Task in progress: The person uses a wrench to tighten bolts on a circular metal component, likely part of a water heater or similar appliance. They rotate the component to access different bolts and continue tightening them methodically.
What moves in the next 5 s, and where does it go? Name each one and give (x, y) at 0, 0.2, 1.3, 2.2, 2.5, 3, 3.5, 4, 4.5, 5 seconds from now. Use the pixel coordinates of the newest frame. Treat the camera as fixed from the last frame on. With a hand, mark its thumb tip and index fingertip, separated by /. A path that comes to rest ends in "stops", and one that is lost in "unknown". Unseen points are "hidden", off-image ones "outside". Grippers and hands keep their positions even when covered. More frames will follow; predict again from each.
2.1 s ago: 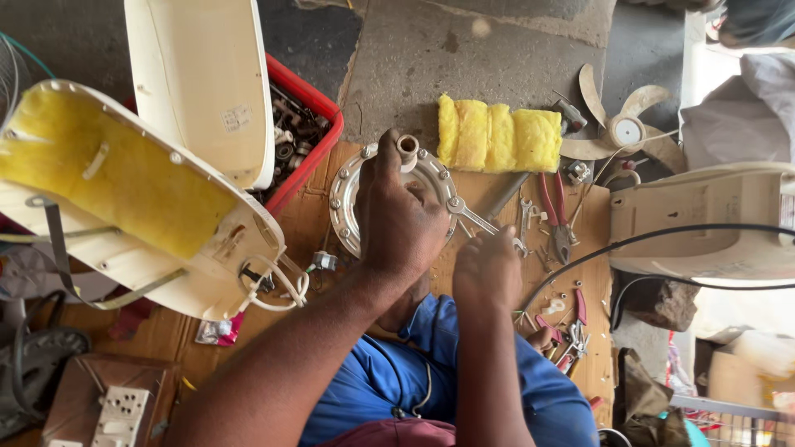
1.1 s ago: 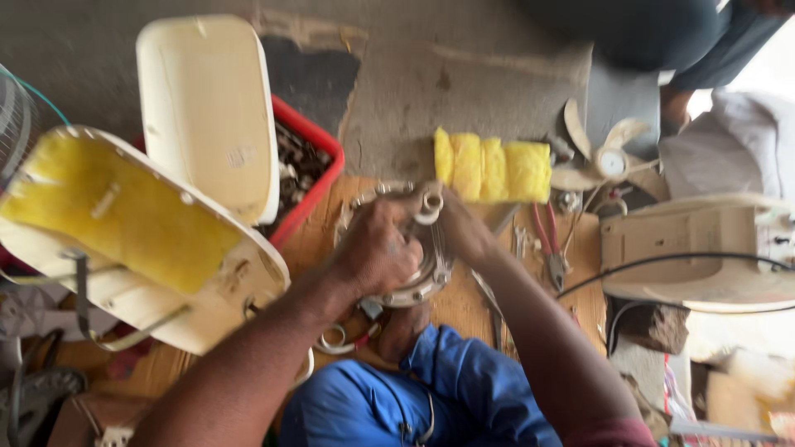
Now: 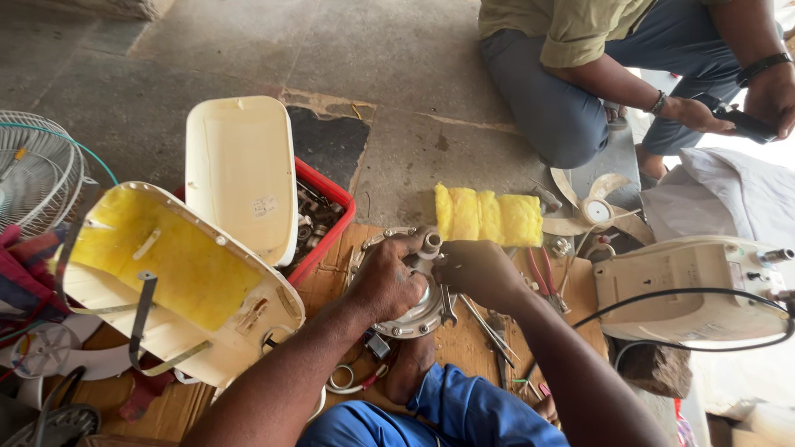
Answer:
silver combination wrench: hidden hidden (432, 354) (526, 308) (571, 286) (621, 336) (436, 357) (451, 350) (463, 334) (475, 319)
left hand: (415, 275)/(429, 235) (418, 276)/(431, 242) (411, 273)/(420, 223) (409, 287)/(429, 255) (414, 281)/(435, 254) (415, 270)/(432, 224) (411, 265)/(419, 218) (416, 270)/(424, 227) (414, 271)/(425, 232) (418, 271)/(427, 234)
right hand: (433, 273)/(429, 254) (484, 252)/(486, 232) (431, 363)/(432, 352) (437, 265)/(441, 247) (611, 267)/(615, 228) (624, 357)/(628, 362) (436, 375)/(425, 375) (457, 370)/(449, 364) (453, 253)/(455, 241) (566, 289)/(559, 293)

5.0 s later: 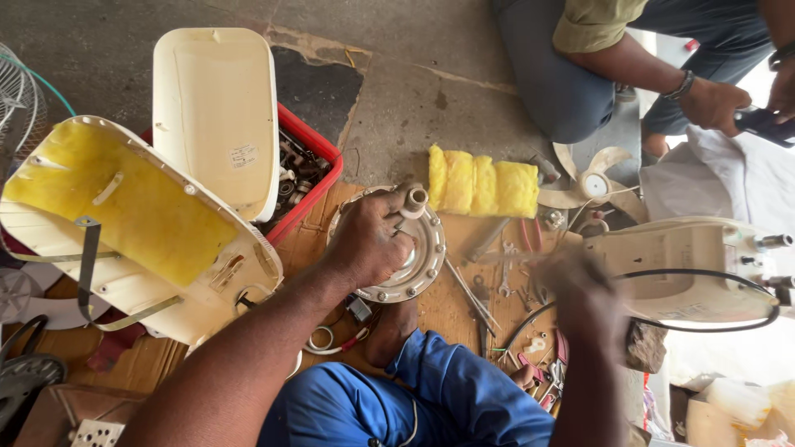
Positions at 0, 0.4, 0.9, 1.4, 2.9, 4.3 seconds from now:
silver combination wrench: (461, 287) (471, 276) (460, 288) (444, 255) (473, 272) hidden
left hand: (406, 234)/(418, 195) (402, 233)/(410, 178) (404, 235)/(416, 185) (404, 237)/(422, 188) (411, 236)/(422, 198) (403, 248)/(424, 224)
right hand: (558, 261)/(551, 265) (495, 288)/(494, 283) (468, 299)/(465, 300) (462, 268)/(467, 261) (510, 270)/(492, 259) (528, 215)/(536, 192)

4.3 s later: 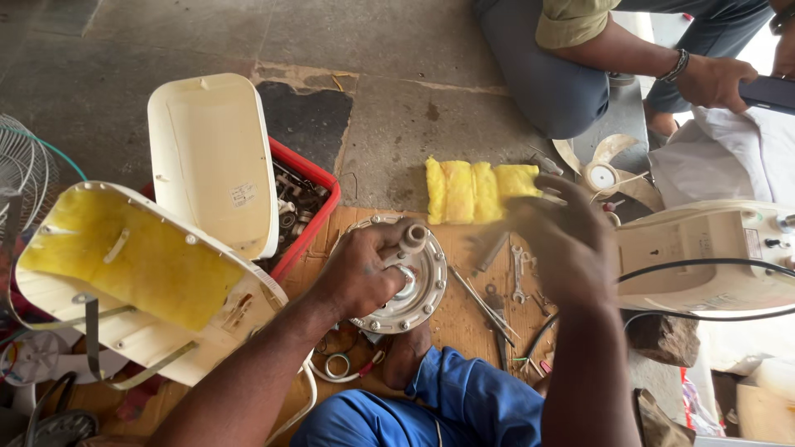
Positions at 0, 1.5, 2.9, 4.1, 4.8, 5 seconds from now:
silver combination wrench: hidden hidden (471, 281) (475, 257) (488, 237) (488, 242)
left hand: (404, 269)/(423, 242) (405, 284)/(433, 229) (407, 252)/(414, 212) (413, 254)/(414, 208) stops
right hand: (529, 220)/(534, 195) (435, 239)/(434, 226) (484, 296)/(483, 293) (492, 268)/(497, 266) (510, 238)/(511, 232) (513, 244)/(515, 238)

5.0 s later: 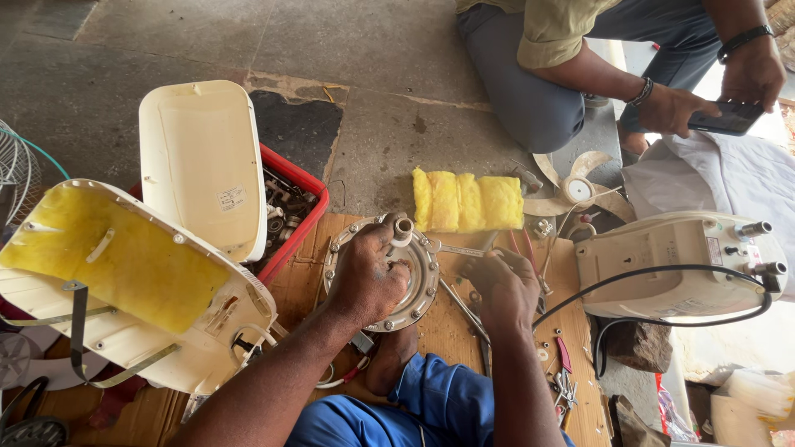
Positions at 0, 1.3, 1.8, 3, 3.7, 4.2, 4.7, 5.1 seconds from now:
round metal heater tank with bolted flange: (381, 273) (387, 286) (368, 261) (370, 269) (381, 281) (379, 281) stops
silver combination wrench: (470, 252) hidden hidden (439, 231) hidden hidden (465, 258) (448, 266)
left hand: (396, 265)/(399, 220) (386, 290)/(401, 251) (361, 230)/(362, 211) (376, 266)/(387, 234) (383, 287)/(404, 260) (385, 286)/(403, 257) (392, 267)/(404, 235) (387, 272)/(399, 240)
right hand: (494, 254)/(496, 249) (410, 244)/(396, 225) (403, 308)/(395, 298) (459, 229)/(469, 215) (348, 214)/(339, 219) (364, 217)/(351, 200) (495, 265)/(490, 257) (468, 277)/(469, 271)

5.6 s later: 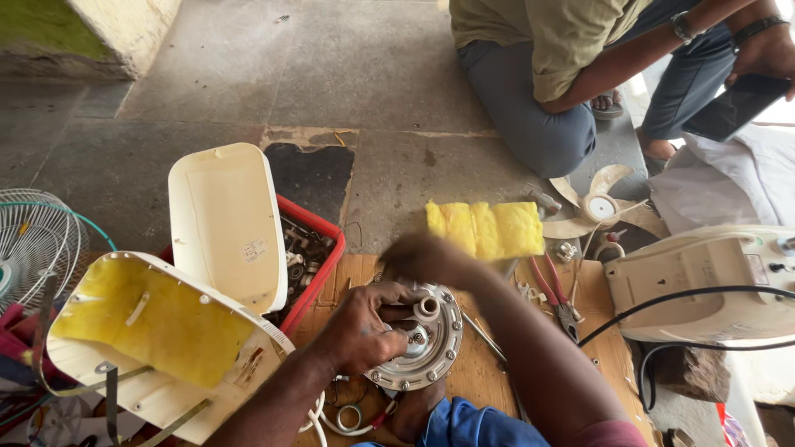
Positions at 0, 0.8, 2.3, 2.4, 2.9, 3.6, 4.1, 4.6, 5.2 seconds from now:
round metal heater tank with bolted flange: (406, 334) (406, 320) (409, 328) (412, 330) (411, 323) (412, 324) (418, 319) (408, 308) (406, 307)
silver combination wrench: (479, 297) (486, 287) hidden (422, 272) (484, 270) (422, 249) (457, 326) (488, 390) hidden
left hand: (408, 338)/(429, 307) (421, 316)/(428, 282) (417, 333)/(440, 303) (416, 334)/(436, 307) (413, 328)/(434, 300) (405, 341)/(425, 311) (412, 317)/(411, 280) (406, 352)/(392, 338) (379, 317)/(370, 314)
right hand: (393, 262)/(379, 257) (515, 286)/(513, 285) (457, 245)/(449, 237) (428, 242)/(417, 248) (505, 265)/(509, 264) (400, 234)/(394, 216) (487, 357)/(480, 360) (439, 294)/(449, 270) (417, 357)/(426, 349)

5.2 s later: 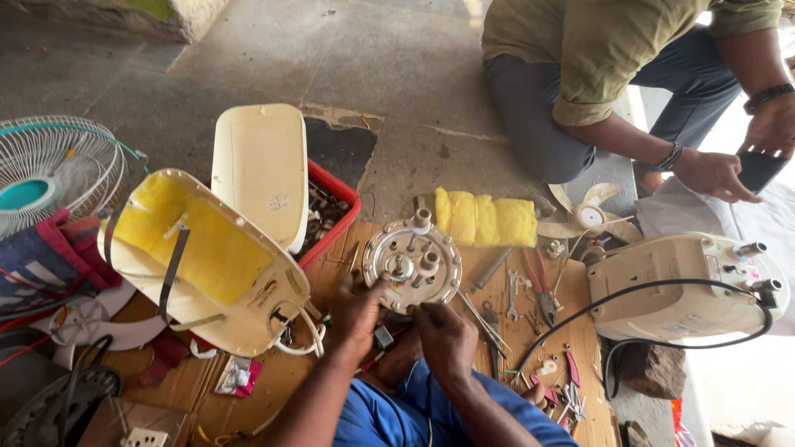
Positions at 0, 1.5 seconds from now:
left hand: (388, 267)/(378, 267) (401, 271)/(431, 277)
right hand: (414, 312)/(422, 308) (423, 309)/(433, 290)

